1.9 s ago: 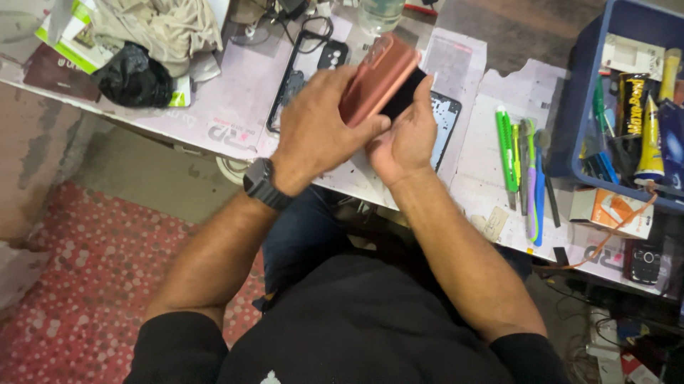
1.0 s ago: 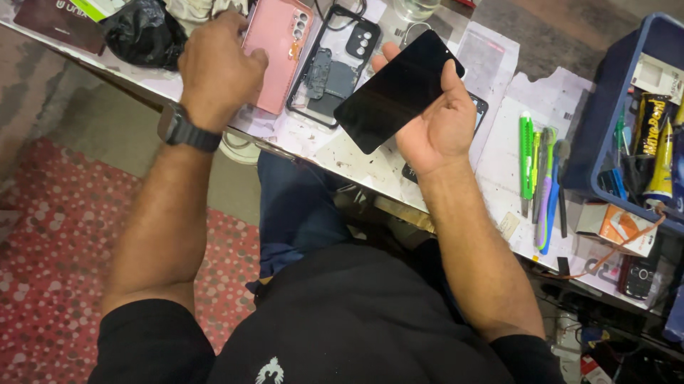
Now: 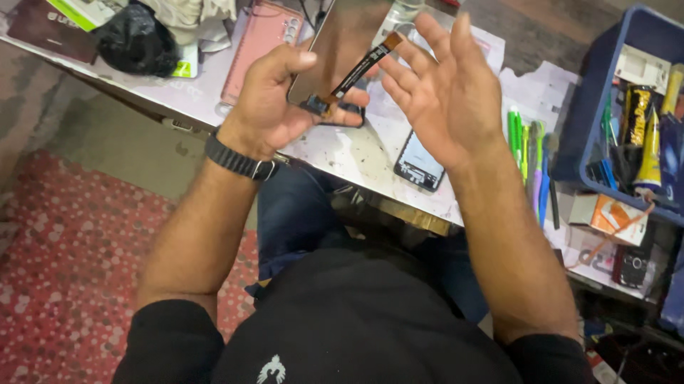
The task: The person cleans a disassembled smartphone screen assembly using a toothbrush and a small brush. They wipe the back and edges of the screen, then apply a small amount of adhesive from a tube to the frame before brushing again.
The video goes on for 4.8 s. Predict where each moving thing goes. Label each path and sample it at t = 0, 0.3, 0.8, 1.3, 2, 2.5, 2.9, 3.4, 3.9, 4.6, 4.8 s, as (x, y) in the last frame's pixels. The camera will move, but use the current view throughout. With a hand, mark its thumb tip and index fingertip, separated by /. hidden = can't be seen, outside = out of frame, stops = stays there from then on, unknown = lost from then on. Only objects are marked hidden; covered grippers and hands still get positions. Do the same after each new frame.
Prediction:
phone screen panel with flex cable: (342, 51) (359, 78) (401, 116) (413, 119) (420, 113) (424, 109) (424, 102) (419, 110) (422, 110) (394, 109) (394, 106)
left hand: (310, 56)/(360, 46) (315, 88)/(374, 87) (384, 123)/(414, 120) (385, 162)/(413, 122) (389, 150)/(403, 123) (390, 144)/(404, 124) (392, 138)/(402, 119) (393, 143)/(406, 118) (391, 142)/(402, 124) (363, 146)/(369, 126) (364, 142)/(370, 123)
right hand: (470, 27)/(414, 21) (402, 101)/(402, 65) (425, 115)/(427, 94) (430, 117)/(444, 89) (435, 121)/(450, 93) (434, 119)/(448, 93) (413, 137)/(438, 98) (420, 137)/(437, 105) (430, 144)/(446, 110) (496, 235)/(510, 232) (559, 233)/(571, 229)

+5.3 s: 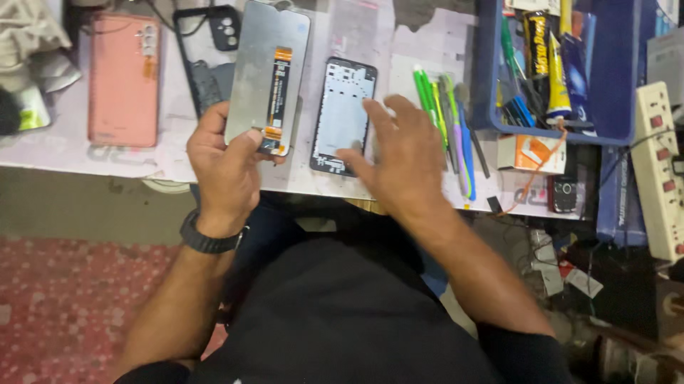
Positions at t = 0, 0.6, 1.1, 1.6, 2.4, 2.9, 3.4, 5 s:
phone screen panel with flex cable: (268, 79) (290, 95) (321, 109) stops
black-edged silver phone frame: (343, 116) (379, 76) stops
green and purple toothbrush: (456, 137) (456, 137) (456, 137) (456, 137) (456, 137) (456, 137) (456, 137) (405, 137)
left hand: (254, 130)/(251, 107) (289, 136)/(287, 118) (300, 144)/(286, 105) (324, 176)/(315, 125) (381, 366)/(406, 332) unknown
right hand: (343, 152)/(371, 102) (344, 133)/(368, 84) (454, 156)/(465, 143) (458, 161)/(471, 142) (469, 154)/(479, 148) (460, 157)/(466, 147) (464, 160)/(472, 148) (398, 162)/(379, 126)

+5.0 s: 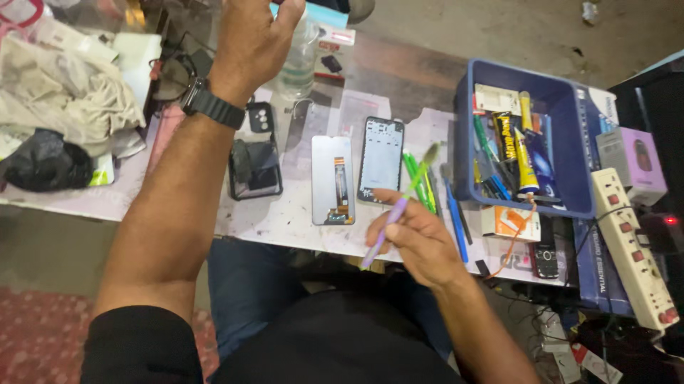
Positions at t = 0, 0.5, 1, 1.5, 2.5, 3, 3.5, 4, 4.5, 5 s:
green and purple toothbrush: (400, 207) (368, 177) (311, 92) (306, 87) (305, 82) (405, 139) (400, 228) (398, 237) (381, 216) (383, 205)
right hand: (394, 227)/(378, 198) (360, 198)/(342, 170) (297, 107)/(298, 96) (293, 99)/(294, 89) (294, 96)/(294, 81) (386, 161)/(381, 136) (400, 248)/(400, 226) (407, 244)/(401, 228) (405, 206)/(384, 203) (396, 196)/(381, 194)

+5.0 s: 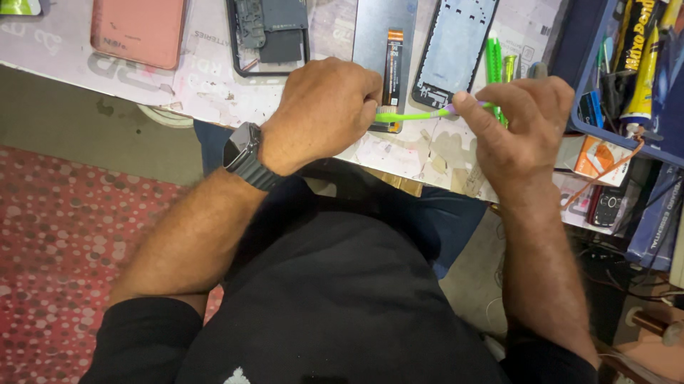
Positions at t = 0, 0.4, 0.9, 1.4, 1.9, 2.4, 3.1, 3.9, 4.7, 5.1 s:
green and purple toothbrush: (444, 112) (440, 114) (444, 110) (437, 111) (443, 108) (439, 110) (442, 108) (444, 106) (445, 105) (535, 88)
left hand: (368, 101)/(367, 109) (368, 100)/(366, 107) (368, 99)/(368, 105) (367, 99)/(367, 106) (366, 98)/(367, 108) (366, 99)/(367, 107) (366, 97)/(366, 105) (366, 97)/(366, 104) (366, 97)/(367, 103) (363, 104)/(365, 92)
right hand: (466, 103)/(451, 96) (470, 99)/(449, 94) (469, 104)/(453, 101) (460, 103)/(449, 102) (464, 99)/(450, 97) (463, 101)/(449, 99) (462, 99)/(451, 98) (465, 97)/(449, 97) (471, 96)/(453, 97) (518, 100)/(530, 88)

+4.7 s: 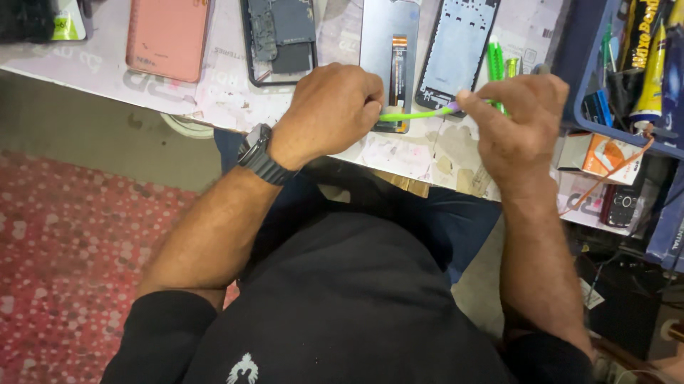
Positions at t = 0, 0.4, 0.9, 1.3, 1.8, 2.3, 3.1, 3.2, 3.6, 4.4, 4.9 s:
phone screen panel with flex cable: (388, 64) (388, 64) (388, 64) (388, 64) (388, 64) (373, 127) (422, 64) (426, 58) (407, 81) (396, 85) (443, 61)
green and purple toothbrush: (449, 109) (536, 89) (411, 135) outside (410, 5) (442, 27) (507, 71) (513, 67) (491, 93) (482, 125) (531, 68)
left hand: (372, 103)/(373, 109) (369, 110)/(371, 98) (339, 168)/(335, 133) (344, 210)/(341, 194) (359, 201)/(368, 181) (359, 170)/(375, 188) (385, 116)/(397, 89) (383, 110)/(387, 58) (402, 73)/(419, 45) (402, 64)/(417, 49) (404, 117)/(414, 67)
right hand: (474, 99)/(456, 100) (520, 101)/(530, 89) (393, 151)/(411, 127) (441, 24)/outside (414, 23)/(405, 8) unknown

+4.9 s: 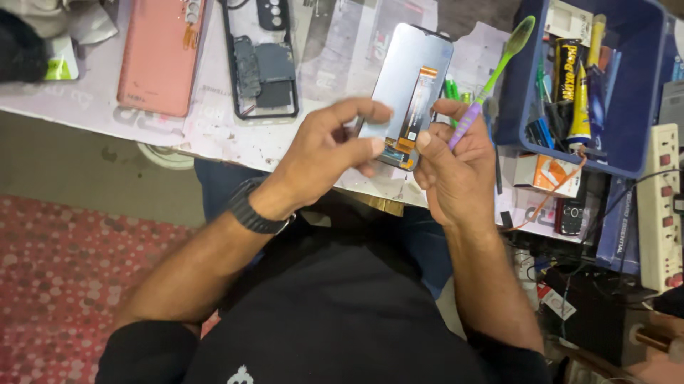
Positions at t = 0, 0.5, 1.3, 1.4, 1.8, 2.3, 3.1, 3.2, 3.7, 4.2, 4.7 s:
phone screen panel with flex cable: (406, 97) (409, 89) (394, 91) (395, 87) (390, 87) (392, 85) (388, 95) (389, 94) (398, 88) (393, 88) (391, 85)
green and purple toothbrush: (478, 102) (488, 104) (452, 166) (458, 162) (450, 163) (448, 166) (450, 172) (442, 173) (462, 162) (453, 168) (451, 171)
left hand: (376, 144)/(382, 102) (383, 148)/(393, 132) (379, 143)/(395, 105) (378, 144)/(394, 102) (375, 143)/(389, 104) (371, 145)/(390, 104) (370, 153)/(383, 114) (371, 153)/(384, 114) (374, 150)/(393, 112) stops
right hand: (424, 136)/(439, 105) (424, 135)/(448, 106) (466, 178)/(467, 159) (466, 174)/(466, 156) (463, 177)/(463, 158) (457, 176)/(460, 156) (460, 187)/(462, 163) (462, 187)/(461, 164) (466, 177)/(469, 162) (455, 178)/(459, 161) (455, 179)/(456, 162)

